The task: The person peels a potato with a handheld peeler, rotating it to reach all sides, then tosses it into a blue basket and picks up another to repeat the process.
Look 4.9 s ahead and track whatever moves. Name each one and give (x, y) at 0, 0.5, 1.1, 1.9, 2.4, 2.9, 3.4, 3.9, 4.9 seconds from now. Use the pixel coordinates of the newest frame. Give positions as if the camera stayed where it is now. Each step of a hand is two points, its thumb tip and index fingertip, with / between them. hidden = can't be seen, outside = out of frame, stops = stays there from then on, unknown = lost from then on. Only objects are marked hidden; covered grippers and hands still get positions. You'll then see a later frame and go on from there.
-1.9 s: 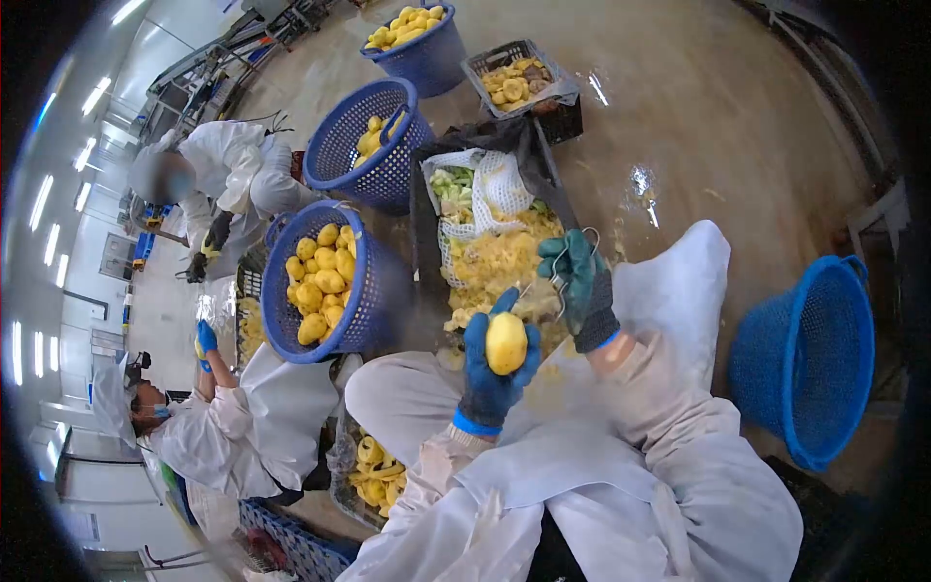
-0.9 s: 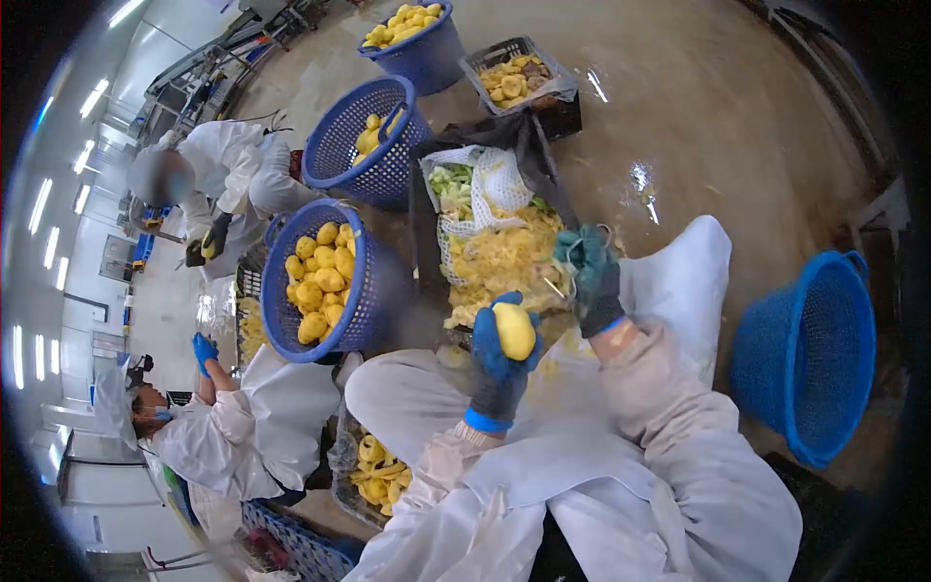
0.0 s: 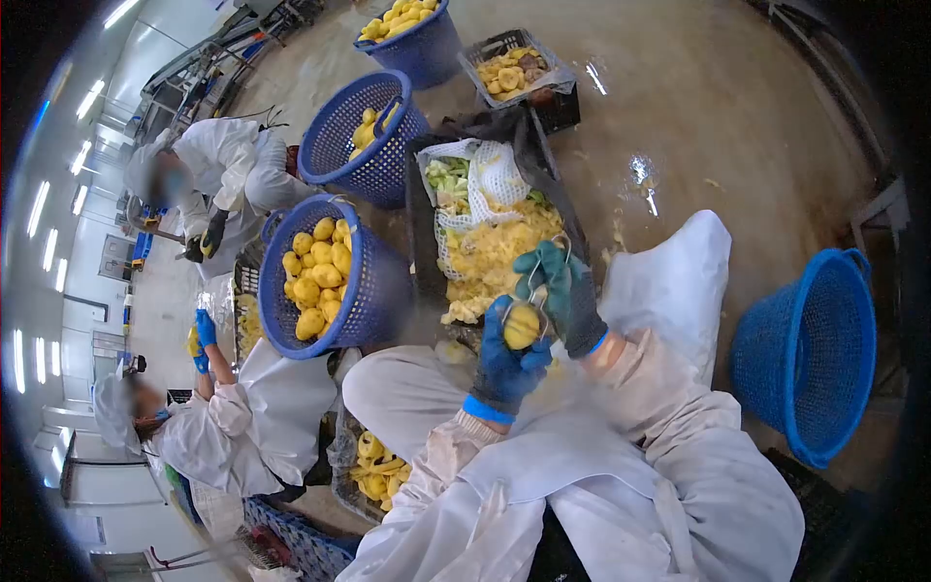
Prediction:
metal wire peeler: (540, 291) (538, 290) (576, 259) (554, 251) (527, 265) (519, 263) (514, 251) (522, 260) (552, 262)
small oval peeled potato: (519, 326) (519, 325) (515, 334) (338, 166) hidden hidden hidden hidden hidden
long flat yellow potato: hidden hidden hidden hidden hidden (345, 246) (388, 249) (481, 338) (499, 341)
left hand: (500, 304)/(526, 301) (507, 316)/(518, 301) (526, 343)/(517, 301) (350, 185)/(364, 181) (342, 264)/(338, 257) (334, 240)/(342, 236) (356, 241)/(390, 221) (454, 320)/(490, 302) (518, 351)/(499, 315)
right hand: (560, 243)/(540, 253) (564, 242)/(547, 246) (571, 235)/(552, 242) (565, 221)/(554, 227) (521, 238)/(512, 234) (513, 240)/(507, 242) (498, 230)/(487, 221) (504, 246)/(492, 238) (538, 226)/(527, 230)

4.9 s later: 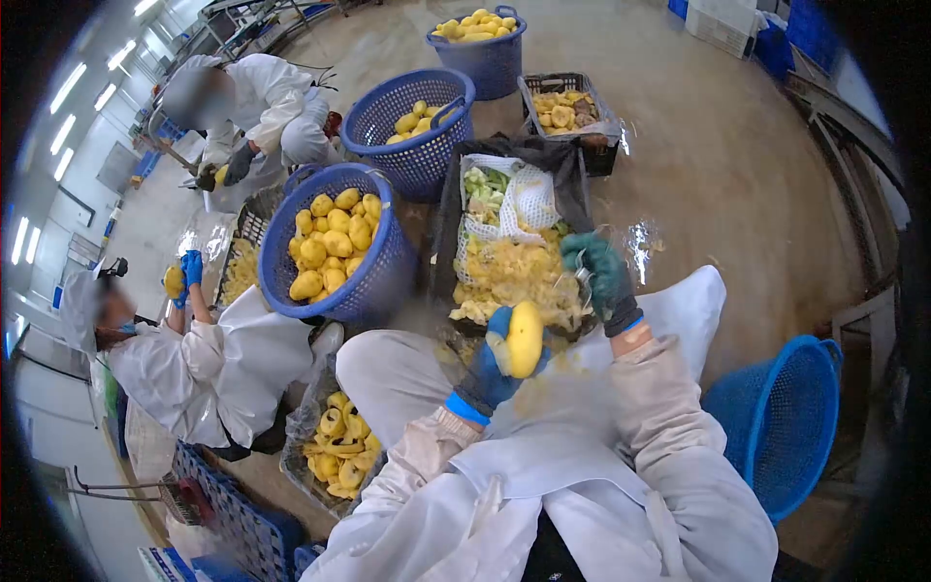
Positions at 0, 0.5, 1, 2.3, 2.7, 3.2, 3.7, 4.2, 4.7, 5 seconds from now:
metal wire peeler: (582, 282) (589, 263) (564, 284) (594, 275) (551, 307) (567, 290) (579, 282) (599, 271) (588, 291) (591, 271)
left hand: (541, 351)/(528, 316) (509, 329)/(530, 313) (532, 347)/(537, 310) (524, 346)/(543, 316) (508, 316)/(535, 306) (507, 309)/(539, 301) (509, 313)/(544, 310) (512, 316)/(539, 305) (504, 309)/(536, 305) (518, 319)/(545, 319)
right hand: (580, 248)/(567, 250) (587, 239)/(574, 234) (576, 255)/(558, 255) (595, 258)/(581, 255) (562, 280)/(544, 275) (586, 263)/(562, 262) (589, 255)/(567, 258) (596, 247)/(579, 252) (584, 272)/(572, 257) (589, 251)/(578, 243)

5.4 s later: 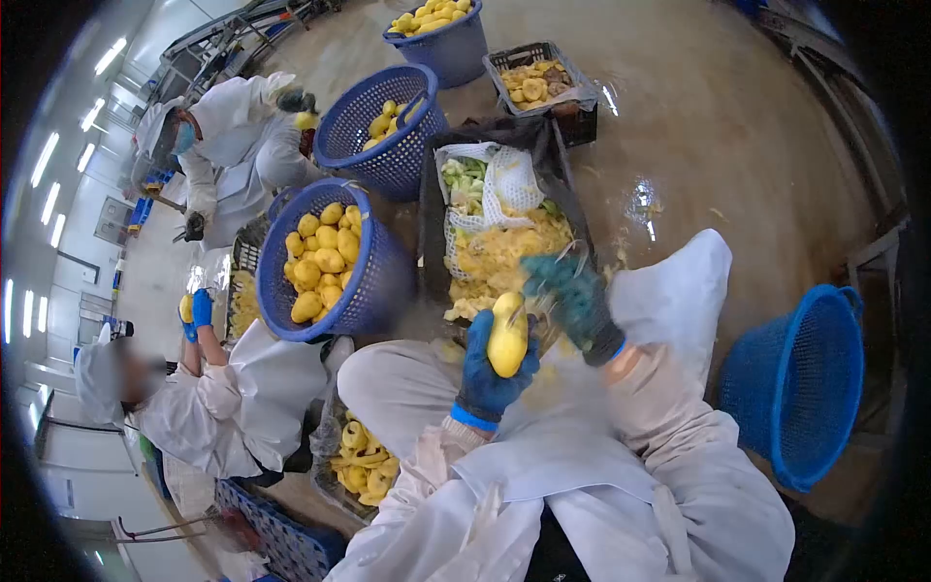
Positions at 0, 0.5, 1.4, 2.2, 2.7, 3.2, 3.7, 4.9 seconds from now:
metal wire peeler: (545, 295) (558, 275) (569, 260) (578, 265) (539, 304) (566, 276) (572, 280) (575, 259)
long flat yellow potato: (508, 335) (509, 331) (520, 344) (523, 339) (517, 329) (512, 329) (520, 334) (530, 344)
left hand: (483, 319)/(516, 311) (513, 331)/(522, 308) (513, 338)/(520, 307) (538, 348)/(501, 285) (535, 340)/(517, 305) (499, 311)/(513, 302) (515, 326)/(526, 307) (508, 318)/(543, 314)
right hand: (548, 273)/(536, 262) (549, 285)/(536, 258) (561, 254)/(552, 238) (570, 248)/(554, 243) (541, 292)/(530, 270) (561, 266)/(547, 260) (557, 269)/(543, 265) (575, 237)/(555, 244)

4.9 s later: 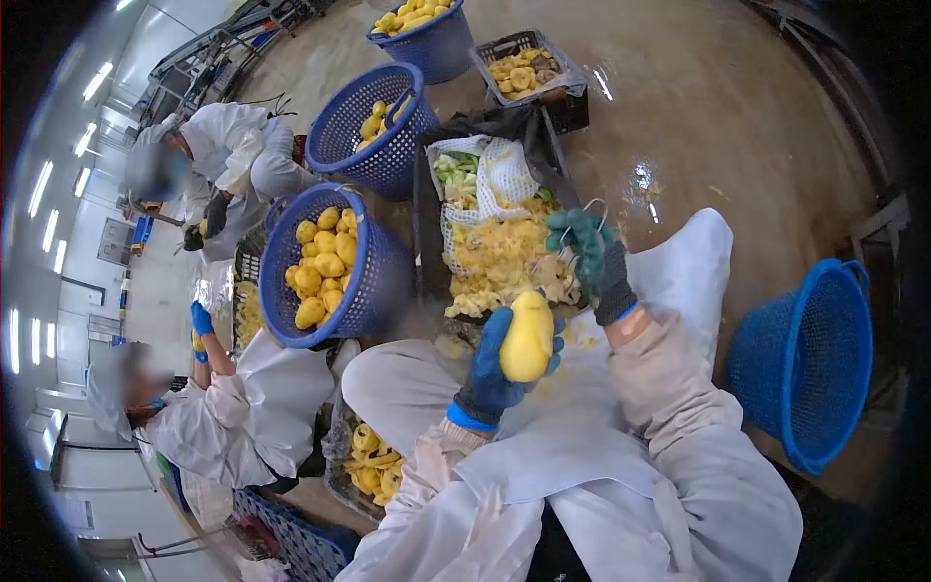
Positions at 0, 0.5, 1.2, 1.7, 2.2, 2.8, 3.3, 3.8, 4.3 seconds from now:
metal wire peeler: (569, 247) (574, 247) (542, 272) (551, 267) (566, 267) (532, 305) (592, 236) (563, 246) (537, 262)
long flat yellow potato: (527, 338) (524, 339) (515, 335) (515, 341) (518, 329) (518, 330) (506, 325) (314, 111) hidden
left hand: (502, 313)/(539, 306) (498, 314)/(537, 306) (520, 345)/(510, 294) (487, 321)/(527, 306) (514, 327)/(522, 302) (513, 327)/(509, 298) (509, 315)/(516, 297) (372, 177)/(374, 172) (354, 276)/(347, 275)
right hand: (566, 226)/(547, 233) (573, 230)/(557, 236) (567, 227)/(545, 229) (549, 251)/(530, 249) (574, 237)/(549, 244) (551, 250)/(537, 257) (600, 204)/(585, 205) (566, 213)/(556, 221) (540, 223)/(534, 238)

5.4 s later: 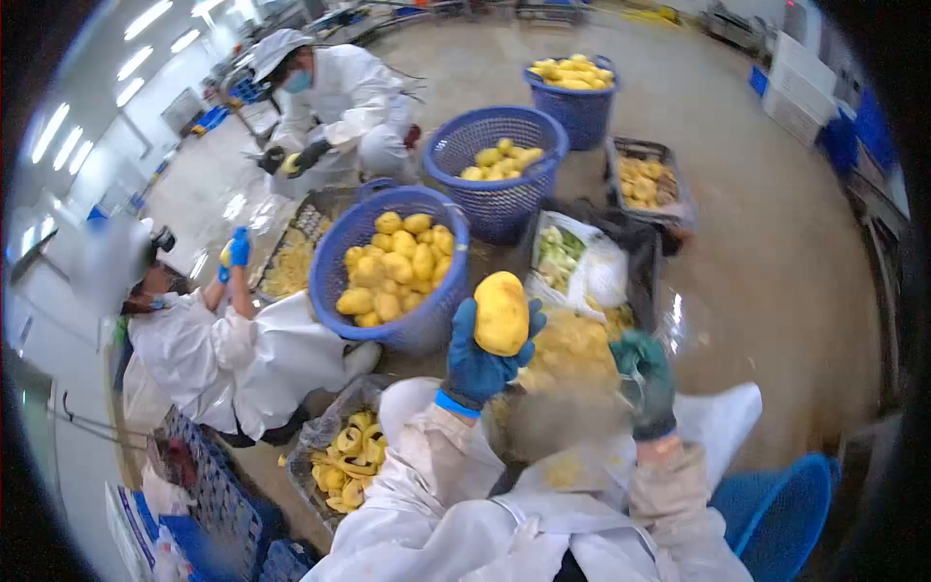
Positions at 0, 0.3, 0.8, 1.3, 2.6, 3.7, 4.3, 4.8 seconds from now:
metal wire peeler: (631, 378) (584, 416) (591, 417) (645, 382) (637, 386) (639, 394) (655, 387) (637, 386)
large broad yellow potato: (500, 313) (575, 431) (578, 445) (575, 434) (583, 436) (588, 424) (581, 424) (593, 434)
left hand: (466, 301)/(513, 291) (555, 398)/(591, 391) (590, 450)/(585, 413) (571, 430)/(586, 410) (577, 437)/(592, 408) (578, 411)/(592, 401) (571, 406)/(585, 399) (584, 427)/(599, 409)
right hand: (638, 353)/(628, 342) (588, 396)/(581, 380) (594, 389)/(584, 388) (643, 359)/(636, 356) (655, 363)/(637, 359) (659, 376)/(644, 372) (665, 369)/(646, 371) (648, 367)/(639, 363)

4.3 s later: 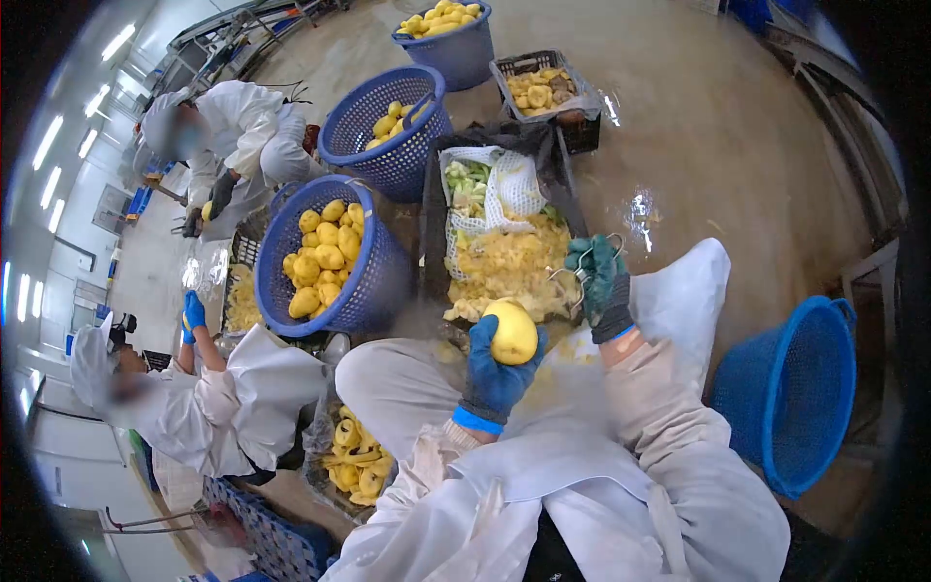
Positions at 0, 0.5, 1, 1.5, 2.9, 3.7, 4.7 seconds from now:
metal wire peeler: (585, 271) (561, 275) (541, 294) (553, 293) (570, 278) (565, 285) (553, 300)
large broad yellow potato: (511, 332) (524, 339) (524, 338) (504, 327) (519, 337) stops
left hand: (488, 317)/(508, 306) (506, 332)/(526, 312) (505, 338)/(522, 311) (475, 323)/(510, 306) (493, 317)/(528, 313) (534, 360)/(514, 302) (493, 319)/(536, 315)
right hand: (586, 248)/(570, 258) (563, 251)/(554, 250) (566, 250)/(549, 254) (567, 262)/(547, 274) (573, 250)/(552, 262) (580, 242)/(558, 257) (555, 281)/(542, 274)

